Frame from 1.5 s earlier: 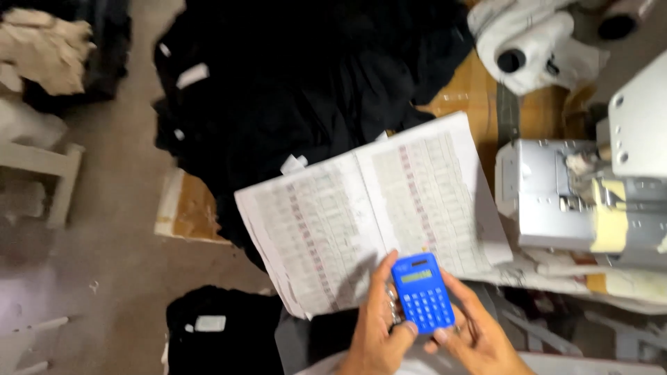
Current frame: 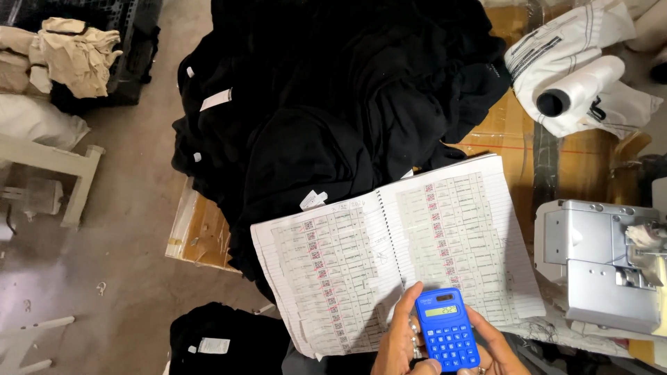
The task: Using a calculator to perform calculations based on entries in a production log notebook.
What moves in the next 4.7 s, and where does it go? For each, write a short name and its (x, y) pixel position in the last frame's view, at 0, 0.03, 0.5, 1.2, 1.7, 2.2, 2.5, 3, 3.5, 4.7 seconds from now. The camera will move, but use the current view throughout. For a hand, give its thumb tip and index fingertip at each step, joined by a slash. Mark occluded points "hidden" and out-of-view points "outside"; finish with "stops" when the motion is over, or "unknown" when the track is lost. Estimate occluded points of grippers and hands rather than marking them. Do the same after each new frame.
right hand: (464, 367)/(466, 308) (464, 367)/(466, 308) (461, 374)/(468, 312) (453, 373)/(463, 303) (451, 371)/(460, 303) outside/(465, 310) (452, 368)/(467, 304) stops

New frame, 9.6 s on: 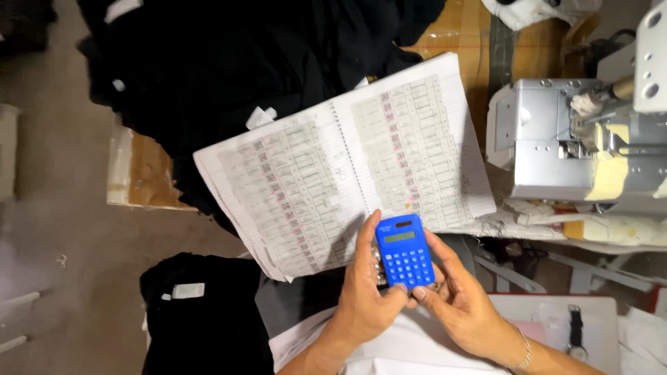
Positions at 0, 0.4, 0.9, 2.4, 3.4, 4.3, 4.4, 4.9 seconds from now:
blue pocket calculator: (405, 252) (405, 254) (400, 249) (401, 249) (399, 248) (433, 245) (441, 247) (457, 249)
left hand: (394, 289)/(377, 214) (394, 287)/(378, 216) (388, 277)/(378, 213) (387, 286)/(377, 211) (397, 276)/(374, 209) (390, 228)/(390, 191) (401, 225)/(412, 187) (427, 215)/(446, 180)
right hand: (416, 296)/(419, 233) (415, 294)/(422, 234) (411, 288)/(418, 230) (412, 290)/(415, 227) (410, 291)/(414, 230) (441, 288)/(454, 227) (449, 290)/(464, 228) (461, 291)/(480, 232)

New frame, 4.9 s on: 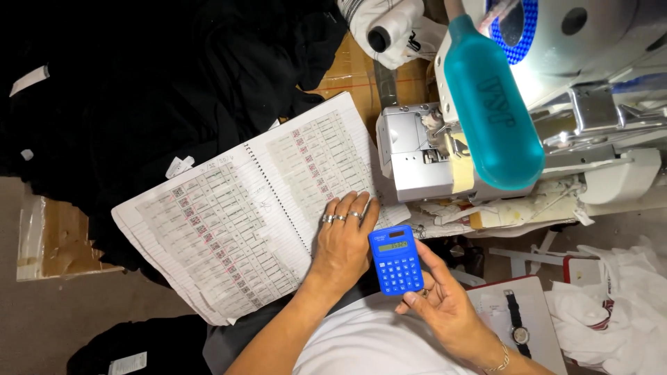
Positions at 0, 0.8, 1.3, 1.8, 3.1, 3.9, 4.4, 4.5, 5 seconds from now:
blue pocket calculator: (396, 260) (407, 260) (424, 257) (437, 254) (395, 242) (373, 252) (354, 268) stops
spiral production log notebook: (277, 200) (277, 200) (274, 210) (282, 214) (296, 210) (283, 215) stops
left hand: (365, 234)/(374, 199) (375, 235)/(379, 203) (387, 235)/(384, 209) (357, 234)/(354, 236) (226, 300)/(227, 291) (215, 308)/(155, 291) (347, 298)/(320, 228) (346, 300)/(324, 233) (337, 303)/(326, 234)
right hand: (405, 299)/(413, 241) (415, 300)/(425, 243) (429, 296)/(443, 239) (442, 294)/(454, 239) (408, 275)/(410, 221) (388, 288)/(391, 229) (371, 303)/(372, 240) (372, 306)/(371, 245) (369, 309)/(365, 246)

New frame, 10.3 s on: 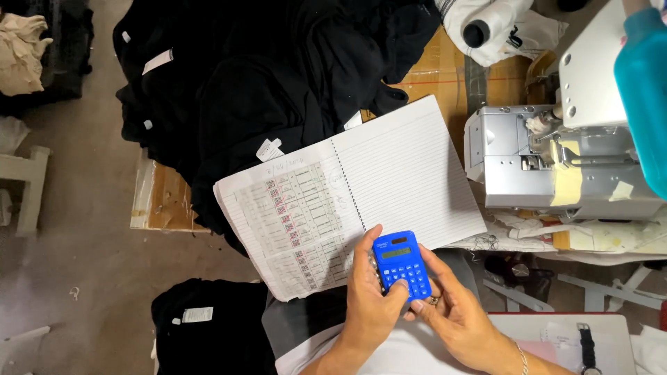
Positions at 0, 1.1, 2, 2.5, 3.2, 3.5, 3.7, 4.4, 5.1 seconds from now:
blue pocket calculator: (401, 267) (405, 268) (406, 268) (407, 268) (421, 261) (420, 261) (421, 260) (424, 258) (419, 264)
left hand: (398, 286)/(380, 230) (397, 290)/(380, 229) (398, 290)/(381, 228) (392, 294)/(386, 226) (411, 300)/(389, 227) (410, 301)/(389, 228) (411, 298)/(391, 228) (414, 298)/(393, 226) (407, 296)/(386, 226)
right hand: (413, 308)/(415, 248) (415, 308)/(421, 248) (417, 305)/(422, 247) (419, 304)/(425, 246) (433, 300)/(438, 241) stops

